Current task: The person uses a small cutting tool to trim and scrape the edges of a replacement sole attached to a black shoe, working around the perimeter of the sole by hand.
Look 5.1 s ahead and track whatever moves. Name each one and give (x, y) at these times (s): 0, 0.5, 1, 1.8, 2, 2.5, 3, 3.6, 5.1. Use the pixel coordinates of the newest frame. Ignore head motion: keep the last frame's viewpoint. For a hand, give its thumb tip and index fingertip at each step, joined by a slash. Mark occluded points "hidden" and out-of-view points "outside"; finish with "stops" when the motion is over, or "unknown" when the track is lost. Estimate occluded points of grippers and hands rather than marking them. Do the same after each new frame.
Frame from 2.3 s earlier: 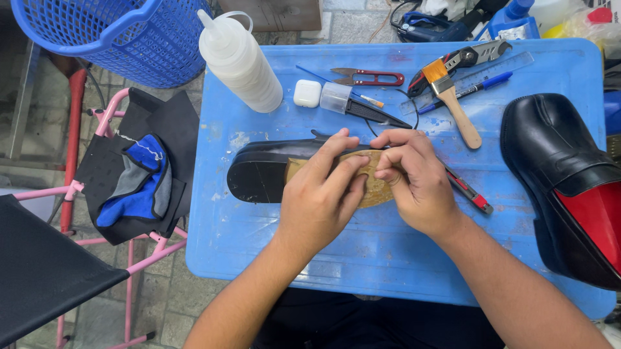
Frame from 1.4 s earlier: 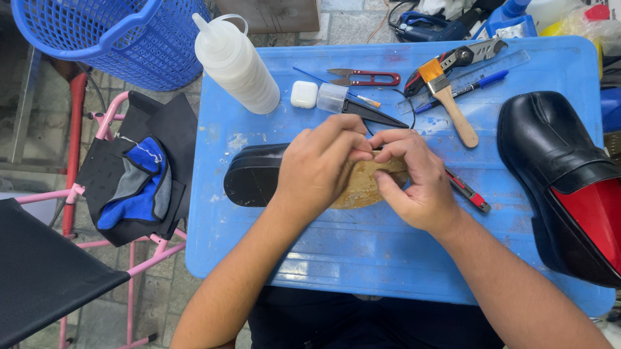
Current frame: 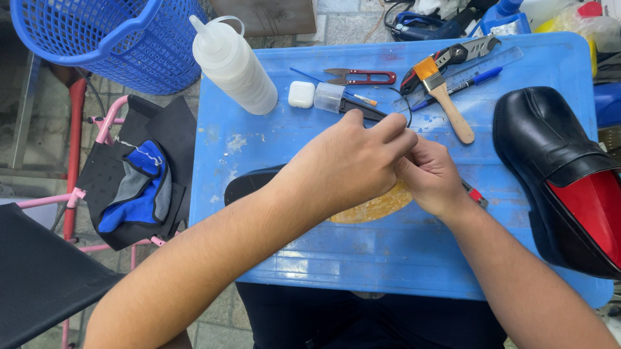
slim red and black utility knife: (470, 191) (470, 191) (470, 191) (470, 191) (451, 179) (421, 158) (361, 178) (345, 174) (350, 175)
left hand: (374, 167)/(365, 164) (383, 169)/(380, 157) (370, 164)/(372, 143) (355, 206)/(338, 153) (355, 211)/(334, 158) (355, 208)/(336, 152) (354, 207)/(341, 146) stops
right hand: (393, 156)/(384, 153) (390, 161)/(380, 155) (385, 159)/(373, 146) (382, 159)/(370, 147) (380, 168)/(373, 152) (419, 167)/(423, 145) (373, 187)/(372, 167) (364, 186)/(353, 166) (367, 183)/(351, 164)

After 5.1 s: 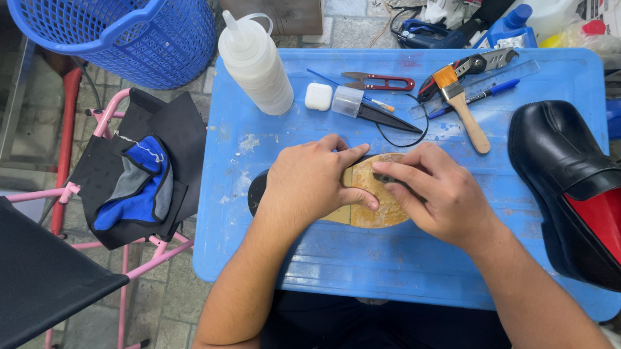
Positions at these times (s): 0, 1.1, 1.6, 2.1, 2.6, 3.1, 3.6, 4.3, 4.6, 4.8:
slim red and black utility knife: (398, 180) (406, 182) (432, 174) (430, 173) (421, 176) (437, 172) (431, 172) (436, 159) (437, 139) (461, 169)
left hand: (378, 212)/(365, 148) (378, 211)/(365, 147) (377, 211)/(366, 150) (376, 212)/(367, 150) (378, 212)/(365, 148) (375, 215)/(370, 150) (376, 213)/(371, 150) (378, 213)/(370, 149) (380, 209)/(362, 152) (376, 208)/(359, 162)
right hand: (391, 186)/(378, 167) (392, 189)/(382, 168) (400, 184)/(387, 166) (392, 182)/(386, 165) (395, 176)/(394, 159) (395, 182)/(379, 164) (392, 183)/(378, 165) (407, 166)/(399, 153) (435, 148)/(427, 129) (425, 163)/(413, 146)

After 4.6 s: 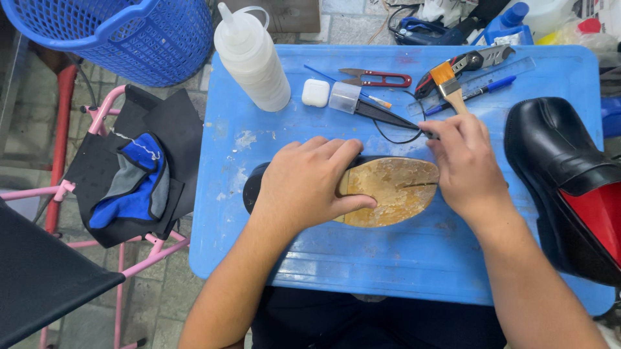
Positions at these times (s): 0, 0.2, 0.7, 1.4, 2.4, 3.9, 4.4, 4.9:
black shoe with tan sole: (343, 189) (346, 191) (351, 177) (348, 165) (350, 164) (345, 165) (350, 170) (348, 181)
slim red and black utility knife: (433, 136) (458, 165) (493, 174) stops
left hand: (376, 206)/(357, 149) (373, 204)/(355, 159) (375, 185)/(360, 155) (370, 168)/(362, 166) (369, 162)/(362, 156) (371, 164)/(360, 161) (364, 164)/(367, 152) (383, 177)/(387, 153)
right hand: (431, 145)/(423, 126) (421, 161)/(410, 144) (382, 186)/(390, 146) (384, 180)/(384, 143) (384, 179)/(384, 140) (384, 181)/(382, 141) (392, 173)/(385, 142) (394, 178)/(386, 145)

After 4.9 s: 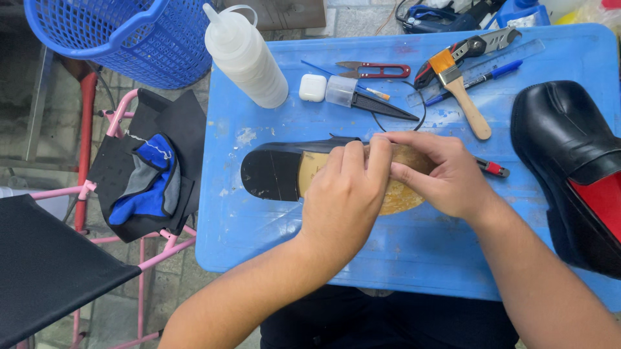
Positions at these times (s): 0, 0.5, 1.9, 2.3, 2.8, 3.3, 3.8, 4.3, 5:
slim red and black utility knife: (485, 166) (485, 166) (422, 144) (423, 148) (424, 148) (420, 149) (420, 150) (420, 150) (412, 147)
left hand: (376, 169)/(378, 144) (379, 164)/(372, 134) (366, 185)/(352, 131) stops
right hand: (390, 171)/(381, 137) (399, 167)/(398, 144) (384, 160)/(384, 146) (387, 161)/(375, 142) (386, 159)/(371, 142) (381, 161)/(364, 148) (388, 156)/(371, 144) (385, 156)/(368, 141) (385, 147)/(384, 131)

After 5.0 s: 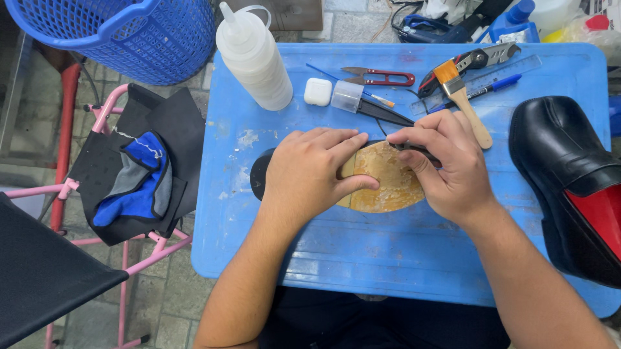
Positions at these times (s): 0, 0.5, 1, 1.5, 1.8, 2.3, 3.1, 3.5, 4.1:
slim red and black utility knife: (429, 155) (446, 140) (446, 153) (454, 146) (449, 139) (449, 145) (430, 152) (470, 121) (473, 116)
left hand: (378, 187)/(364, 136) (382, 173)/(380, 137) (369, 164)/(369, 157) (388, 166)/(390, 158) (403, 155)/(398, 147) (385, 179)/(384, 149) (369, 191)/(397, 129) (368, 186)/(378, 137) (375, 178)/(382, 139)
right hand: (396, 154)/(395, 138) (417, 141)/(416, 118) (413, 157)/(416, 137) (428, 138)/(421, 127) (428, 137)/(422, 132) (426, 147)/(415, 134) (444, 148)/(438, 146) (416, 152)/(407, 148) (414, 157)/(402, 157)

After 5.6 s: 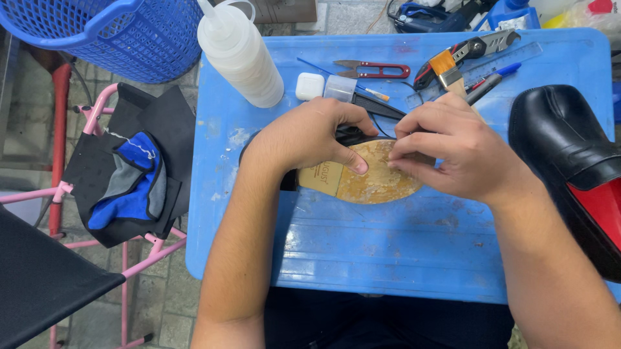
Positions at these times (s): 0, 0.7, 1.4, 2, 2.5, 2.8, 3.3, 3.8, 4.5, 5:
slim red and black utility knife: (454, 114) (419, 158) (429, 147) (438, 144) (443, 135) (442, 139) (453, 133) (452, 135) (456, 136) (461, 130)
left hand: (363, 176)/(372, 133) (356, 149)/(360, 127) (357, 148)/(363, 124) (371, 148)/(374, 139) (379, 142)/(364, 123) (370, 171)/(386, 114) (368, 168)/(387, 115) (367, 169)/(388, 117) (368, 171)/(389, 120) (370, 157)/(383, 117)
right hand: (395, 167)/(398, 156) (372, 159)/(371, 143) (398, 135)/(413, 128) (408, 160)/(401, 118) (422, 144)/(426, 122) (419, 146)/(413, 136) (415, 143)/(411, 135) (413, 145)/(409, 139) (393, 154)/(413, 146) (425, 127)/(442, 119)

